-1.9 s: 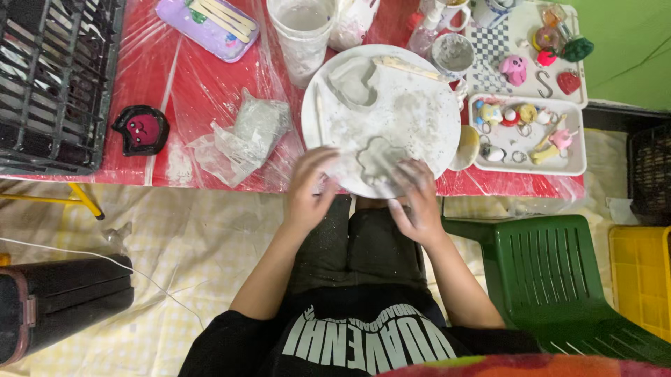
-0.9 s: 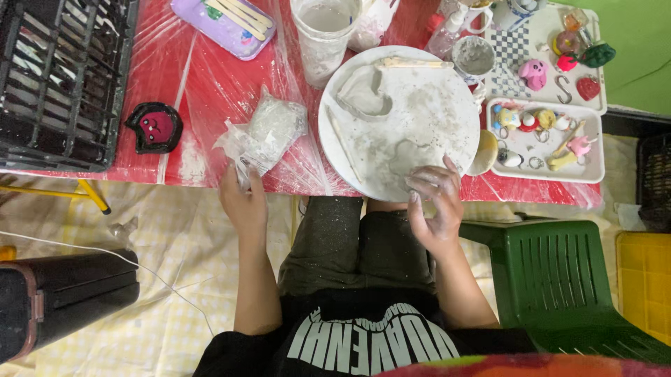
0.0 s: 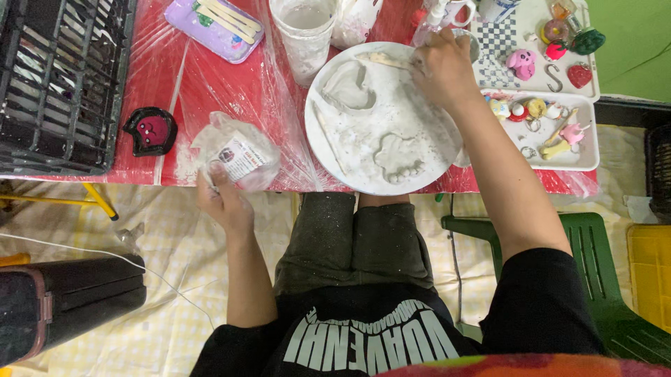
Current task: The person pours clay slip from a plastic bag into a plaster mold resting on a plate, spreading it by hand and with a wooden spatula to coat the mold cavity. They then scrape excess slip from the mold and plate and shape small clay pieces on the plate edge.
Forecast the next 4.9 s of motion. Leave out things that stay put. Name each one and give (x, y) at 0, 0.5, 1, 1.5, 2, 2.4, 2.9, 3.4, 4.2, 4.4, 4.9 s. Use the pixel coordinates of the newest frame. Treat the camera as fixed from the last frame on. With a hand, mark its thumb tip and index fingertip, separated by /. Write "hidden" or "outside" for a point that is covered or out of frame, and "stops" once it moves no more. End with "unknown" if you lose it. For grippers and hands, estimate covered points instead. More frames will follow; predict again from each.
plastic bag of gray clay: (237, 153) (231, 133) (348, 93) (435, 173) (393, 180) (466, 164) (433, 169) (377, 182) (372, 189) (388, 177) (395, 184)
flat wooden spatula: (393, 62) (488, 99) (513, 209) (561, 256) (559, 256) (557, 256) (526, 252) (505, 277) (449, 264) (512, 251) (491, 327)
round white plate: (383, 118) (383, 118) (405, 147) (400, 156) (392, 165) stops
left hand: (216, 165)/(223, 156) (232, 174)/(241, 155) (398, 159)/(396, 131) (451, 207)/(459, 185) (395, 207)/(411, 196) (386, 250)/(395, 216) (404, 247)/(389, 215) (355, 222)/(338, 202) (369, 225)/(319, 194) (370, 235)/(337, 205) (396, 283)/(364, 237)
right hand: (417, 73)/(419, 60) (494, 120)/(498, 110) (478, 211)/(494, 211) (502, 248)/(511, 250) (434, 246)/(475, 240) (502, 225)/(518, 217) (470, 242)/(466, 225) (453, 266)/(473, 240) (435, 230)/(444, 248) (487, 230)/(498, 240) (484, 333)/(480, 302)

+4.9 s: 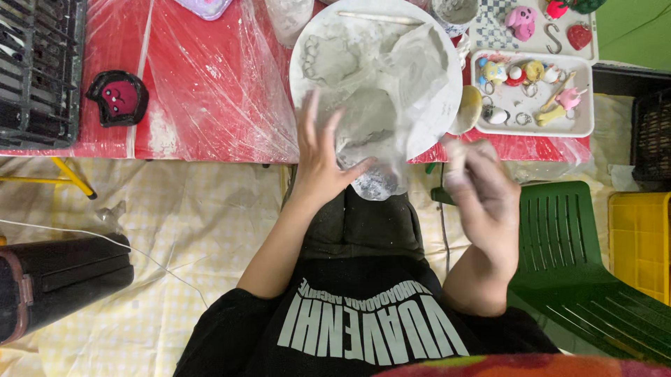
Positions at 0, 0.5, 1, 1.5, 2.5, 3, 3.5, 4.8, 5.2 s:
plastic bag of gray clay: (380, 117) (374, 132) (373, 127) (375, 124) (384, 122) (390, 124) (391, 121) stops
flat wooden spatula: (456, 159) (386, 162) (452, 117) (525, 81) (428, 166) (440, 123) (422, 128) (415, 138) (417, 144)
left hand: (372, 161)/(339, 105) (357, 170)/(329, 117) (347, 160)/(322, 122) (351, 158)/(345, 134) (355, 165)/(355, 129) (370, 155)/(374, 121) (370, 156)/(379, 119) (371, 159)/(378, 112) (373, 160)/(380, 113)
right hand: (451, 172)/(447, 144) (396, 175)/(396, 166) (453, 128)/(450, 125) (522, 74)/(514, 76) (430, 153)/(413, 147) (472, 101)/(448, 134) (479, 135)/(435, 144) (481, 134)/(432, 145) (453, 159)/(418, 153)

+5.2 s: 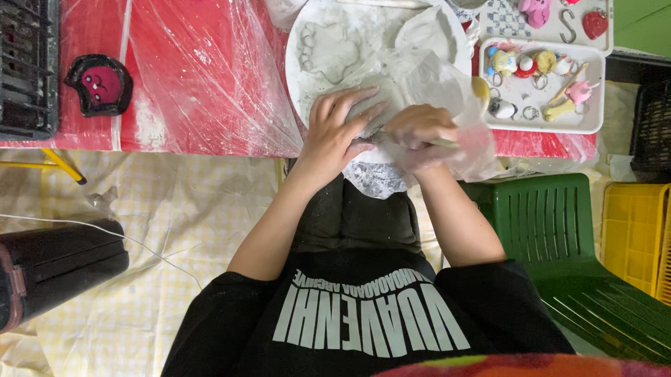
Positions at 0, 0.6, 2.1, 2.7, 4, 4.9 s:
plastic bag of gray clay: (394, 107) (395, 114) (394, 122) (398, 123) (399, 110) (399, 111)
flat wooden spatula: (425, 138) (410, 129) (415, 149) (442, 150) (445, 124) (420, 127)
left hand: (375, 152)/(385, 103) (371, 157)/(382, 110) (382, 177)/(377, 142) (389, 165)/(389, 118) (391, 156)/(389, 109) (389, 165)/(382, 115)
right hand: (464, 158)/(425, 147) (450, 117)/(410, 130) (423, 160)/(407, 158) (511, 168)/(456, 161) (505, 136)/(454, 134) (451, 138)/(422, 136)

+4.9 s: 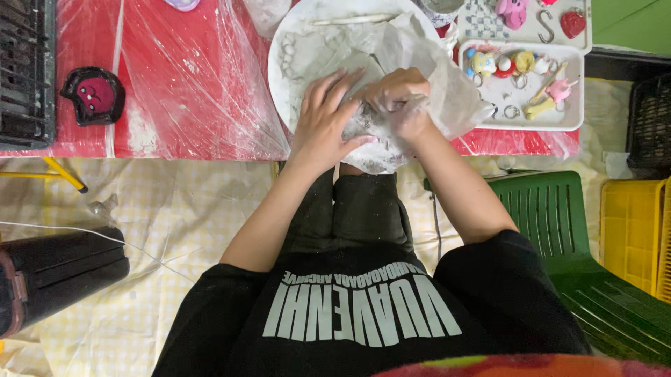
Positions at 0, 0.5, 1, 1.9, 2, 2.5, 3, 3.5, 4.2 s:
flat wooden spatula: (396, 99) (402, 85) (414, 104) (403, 106) (397, 103) (388, 94) (402, 77) (417, 108) (419, 119)
right hand: (423, 106)/(401, 111) (432, 72)/(401, 92) (473, 109)/(429, 114) (436, 115)/(409, 114) (430, 115)/(405, 114) (404, 81)/(384, 100) (431, 58)/(405, 83) (465, 106)/(424, 106) (466, 113)/(427, 123)

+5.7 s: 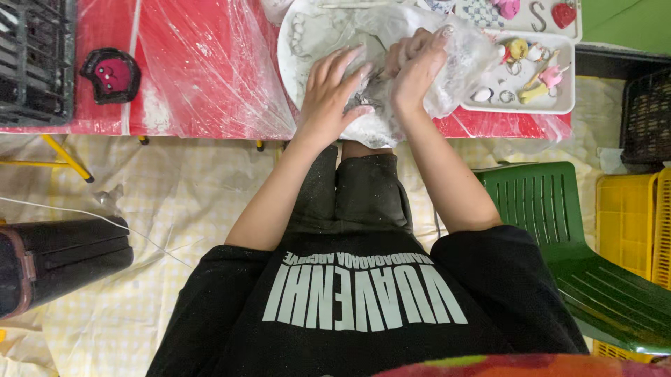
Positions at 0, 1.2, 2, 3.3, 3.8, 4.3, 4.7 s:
plastic bag of gray clay: (384, 65) (382, 59) (380, 69) (384, 77) (380, 79) (381, 77) (372, 70)
flat wooden spatula: (414, 54) (389, 79) hidden (417, 127) (413, 126) (398, 115) (366, 107)
left hand: (370, 112)/(368, 64) (367, 117)/(360, 75) (363, 114)/(363, 69) (362, 119)/(364, 92) (330, 80)/(302, 58) (333, 84)/(337, 64) (330, 83)/(339, 65)
right hand: (445, 37)/(418, 61) (418, 78)/(399, 93) (401, 31)/(385, 53) (430, 115)/(415, 115) (430, 130)/(415, 123) (407, 120)/(399, 115) (366, 119)/(361, 104)

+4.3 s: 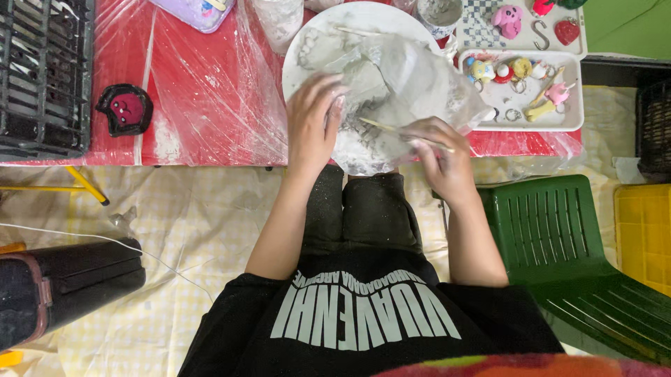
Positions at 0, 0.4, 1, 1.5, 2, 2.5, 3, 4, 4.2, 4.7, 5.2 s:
plastic bag of gray clay: (386, 96) (377, 90) (377, 87) (378, 87) (376, 86) (374, 88) (377, 90) (386, 90) (393, 93) (395, 99) (393, 99)
flat wooden spatula: (405, 134) (371, 128) (366, 135) (388, 123) (391, 126) (383, 92) (392, 86) (411, 136) (402, 136) (397, 142) (403, 140)
left hand: (338, 105)/(340, 86) (334, 104)/(343, 86) (338, 105)/(347, 84) (342, 108)/(348, 88) (340, 107)/(348, 88) (335, 106)/(345, 84) (338, 106)/(345, 85) (361, 90)/(339, 55) (372, 85)/(344, 40) (386, 86)/(363, 42) (369, 109)/(361, 76)
right hand: (414, 140)/(406, 134) (371, 140)/(367, 125) (379, 149)/(362, 132) (397, 139)/(387, 125) (393, 142)/(388, 126) (374, 94)/(376, 93) (393, 75)/(391, 85) (422, 140)/(411, 135) (412, 142)/(402, 135) (410, 144)/(401, 138) (414, 141)/(406, 136)

